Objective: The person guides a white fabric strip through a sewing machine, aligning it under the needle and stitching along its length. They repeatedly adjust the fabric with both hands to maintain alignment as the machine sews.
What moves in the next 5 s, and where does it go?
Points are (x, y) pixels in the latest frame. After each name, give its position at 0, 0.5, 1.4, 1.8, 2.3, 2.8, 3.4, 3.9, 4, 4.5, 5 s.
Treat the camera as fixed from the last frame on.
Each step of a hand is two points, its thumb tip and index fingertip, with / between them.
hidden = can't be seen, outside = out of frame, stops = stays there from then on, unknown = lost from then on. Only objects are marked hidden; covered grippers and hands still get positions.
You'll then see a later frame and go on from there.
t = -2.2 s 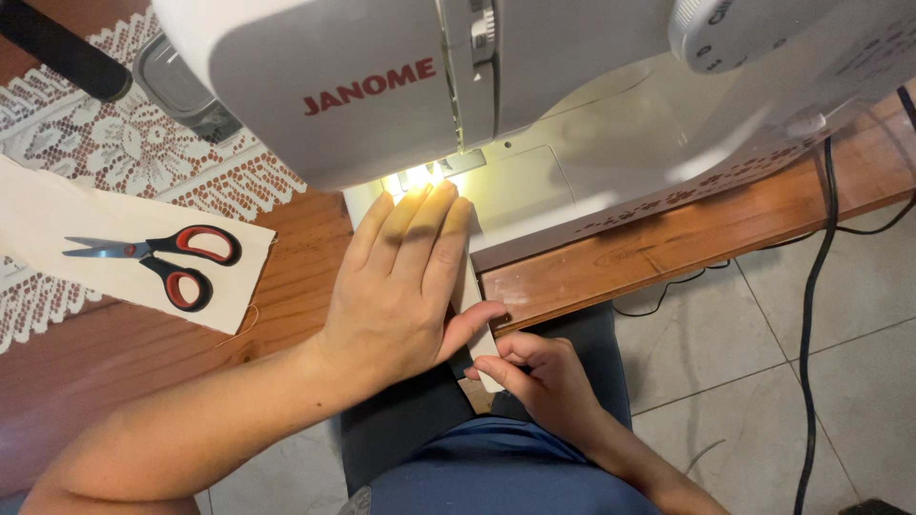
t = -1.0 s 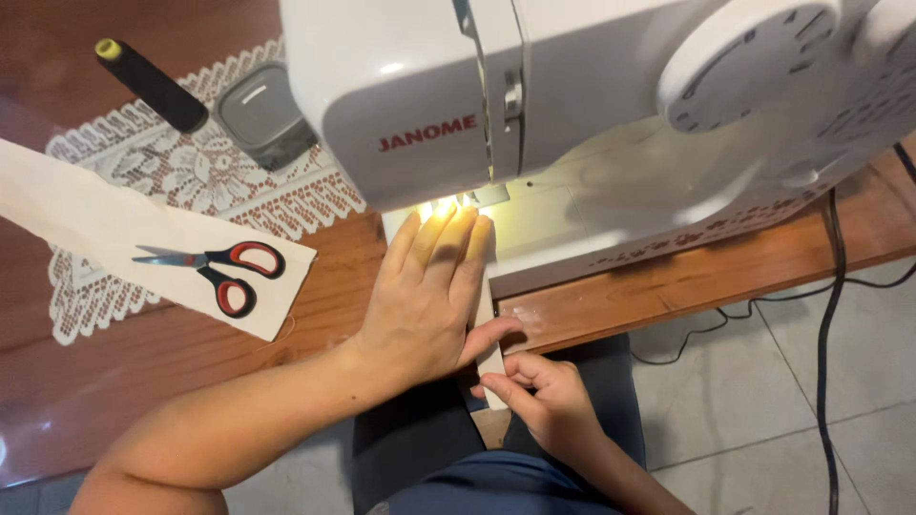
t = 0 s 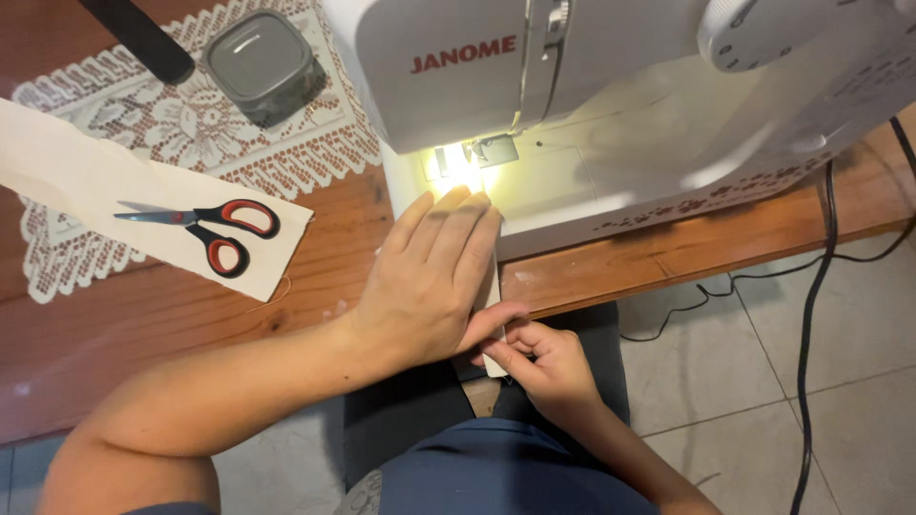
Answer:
narrow white fabric strip: (491, 289) (491, 287) (490, 277) (491, 279) (494, 284) (493, 280) (490, 268) (488, 259) (488, 259) (492, 267) (489, 256)
left hand: (531, 306)/(494, 212) (527, 310)/(494, 218) (524, 296)/(492, 201) (525, 302)/(492, 208) (526, 310)/(491, 218) (522, 301)/(491, 210) (518, 289)/(488, 201) (517, 281)/(485, 188) (518, 284)/(484, 189) (522, 293)/(487, 197) (519, 281)/(482, 187)
right hand: (487, 344)/(481, 357) (485, 340)/(476, 350) (488, 332)/(480, 343) (490, 330)/(482, 342) (499, 331)/(489, 337) (497, 324)/(491, 343) (499, 320)/(490, 336) (499, 312)/(490, 328) (500, 310)/(490, 326) (507, 309)/(487, 307) (502, 302)/(485, 299)

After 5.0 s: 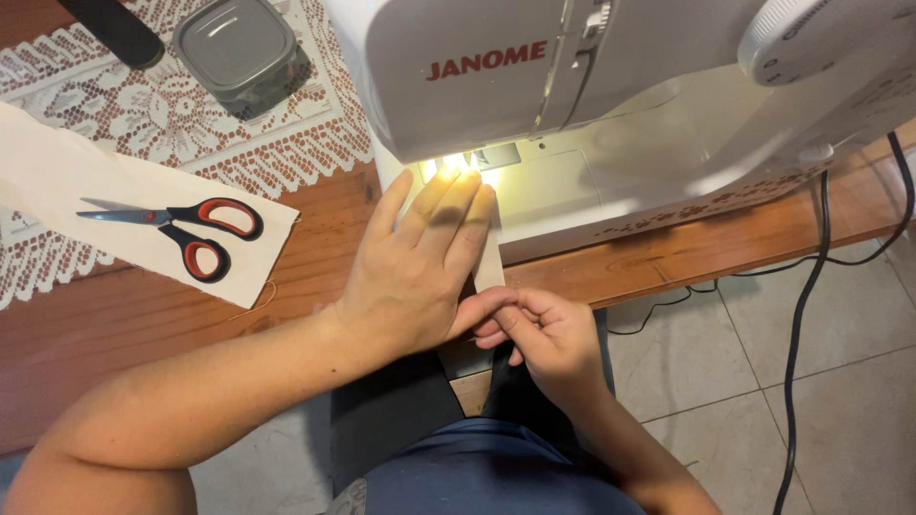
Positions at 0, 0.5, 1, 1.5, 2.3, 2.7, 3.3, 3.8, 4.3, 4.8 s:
narrow white fabric strip: (490, 263) (495, 268) (490, 259) (487, 252) (489, 267) (486, 269) (483, 262) (481, 251) (478, 242) (476, 224)
left hand: (523, 291)/(486, 193) (529, 307)/(494, 210) (523, 292)/(490, 198) (455, 272)/(495, 197) (447, 343)/(494, 227) (465, 337)/(495, 228) (475, 325)/(494, 220) (480, 321)/(492, 209) (465, 327)/(484, 209) (436, 328)/(464, 224)
right hand: (501, 309)/(483, 305) (495, 298)/(486, 311) (496, 291)/(485, 293) (492, 287)/(484, 301) (514, 258)/(494, 256) (507, 280)/(492, 265) (500, 262)/(488, 257) (499, 257)/(489, 245) (488, 253)/(485, 236) (481, 255)/(485, 226)

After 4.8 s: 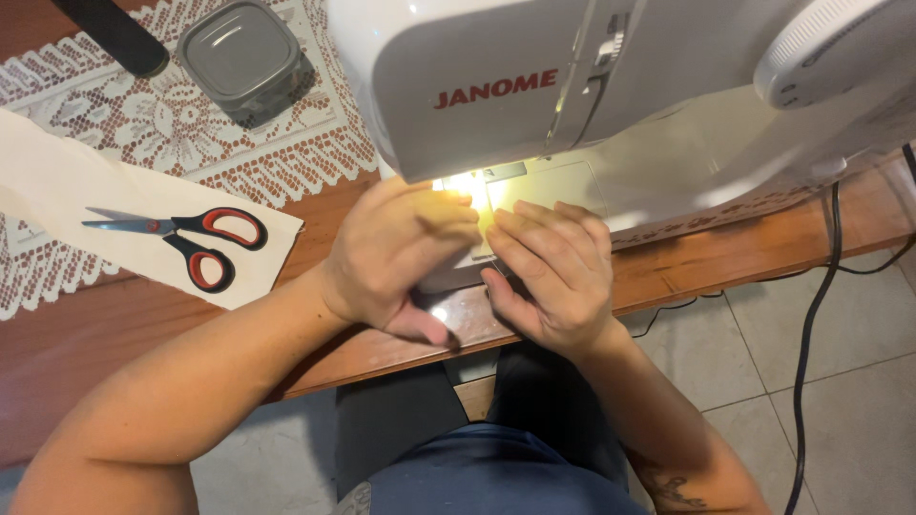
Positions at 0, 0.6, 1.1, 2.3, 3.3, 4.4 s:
narrow white fabric strip: (481, 236) (479, 231) (480, 228) (478, 199) (477, 194) (474, 183)
left hand: (440, 342)/(468, 235) (410, 285)/(471, 204) (426, 336)/(470, 232) (460, 344)/(485, 243) (460, 317)/(476, 225) (449, 299)/(468, 190)
right hand: (486, 266)/(490, 237) (486, 284)/(493, 258) (480, 259)/(484, 236) (501, 253)/(493, 242) (490, 253)/(490, 223) (451, 266)/(484, 190)

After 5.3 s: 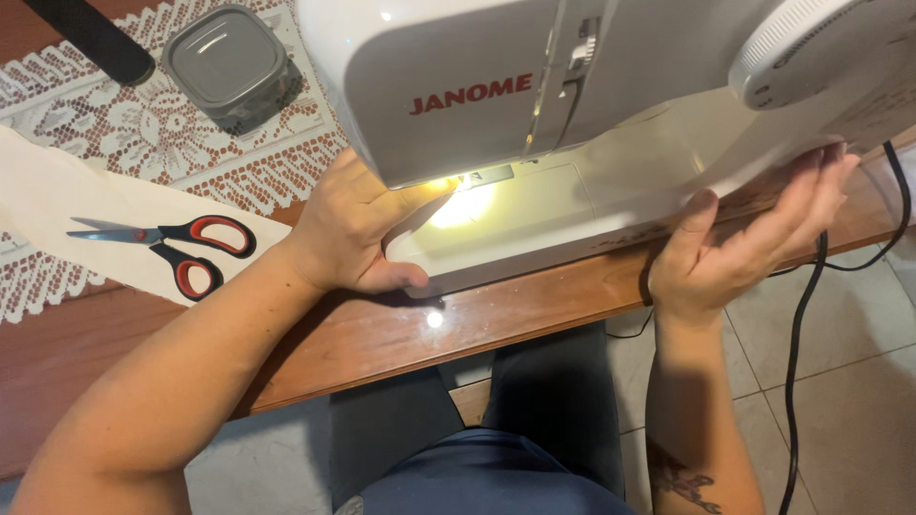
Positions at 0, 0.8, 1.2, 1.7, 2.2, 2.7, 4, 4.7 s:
narrow white fabric strip: (449, 183) (443, 180) (446, 181) (438, 175) (438, 177) (391, 268) (503, 396) (490, 379)
left hand: (426, 283)/(449, 185) (420, 259)/(445, 172) (420, 262)/(446, 174) (430, 129)/(398, 140) (374, 111)/(330, 109) (347, 355)/(388, 298) (457, 328)/(475, 213) (459, 328)/(474, 208)
right hand: (719, 196)/(819, 164) (701, 192)/(770, 173) (703, 197)/(797, 165) (606, 190)/(601, 178) (543, 95)/(542, 115) (452, 275)/(466, 239) (498, 279)/(474, 246) (556, 160)/(534, 141)

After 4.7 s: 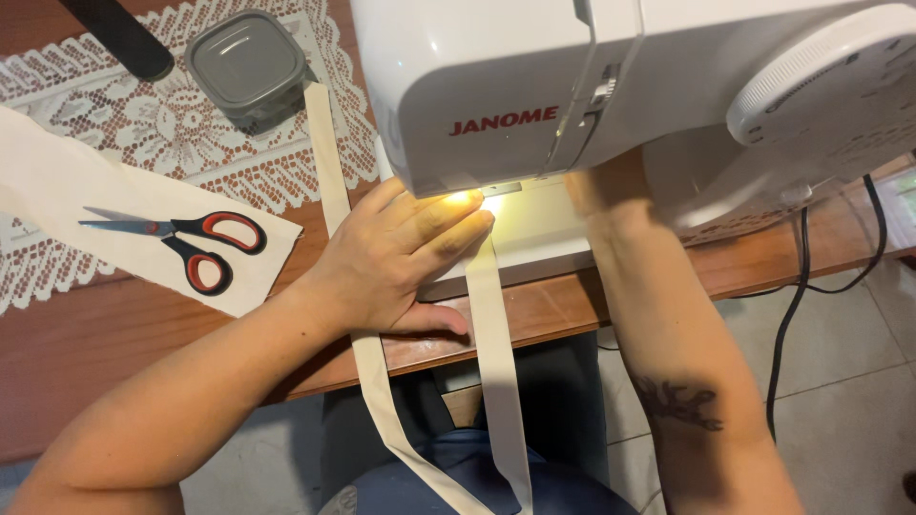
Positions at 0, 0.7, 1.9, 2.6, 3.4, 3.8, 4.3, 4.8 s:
right hand: (565, 182)/(545, 163) (548, 164)/(540, 183) (562, 195)/(562, 208) (484, 310)/(492, 333) (485, 311)/(498, 332) (484, 313)/(495, 330) stops

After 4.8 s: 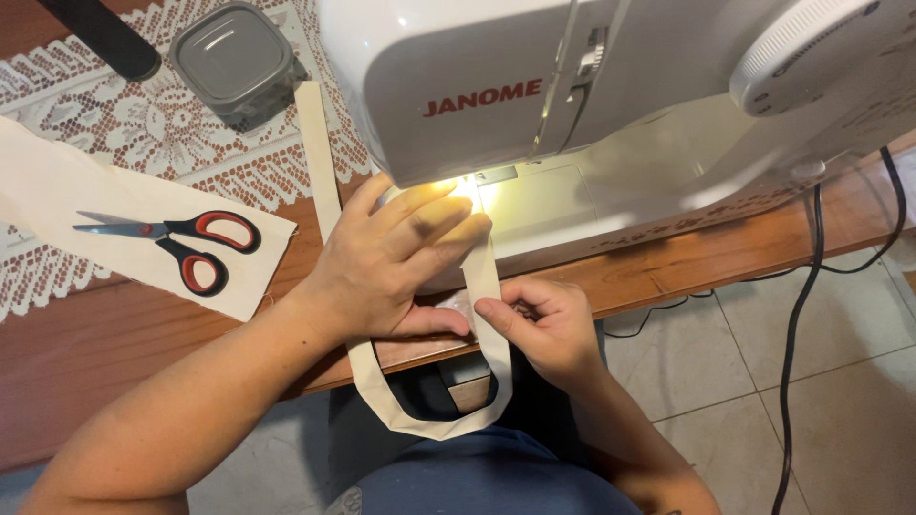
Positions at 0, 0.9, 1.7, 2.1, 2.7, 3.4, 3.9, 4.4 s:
narrow white fabric strip: (499, 372) (496, 361) (493, 353) (491, 348) (487, 343) stops
right hand: (480, 305)/(489, 320) (479, 304)/(487, 315) (480, 302)/(485, 311) (478, 302)/(484, 310) (477, 303)/(487, 312) (474, 309)/(481, 301) stops

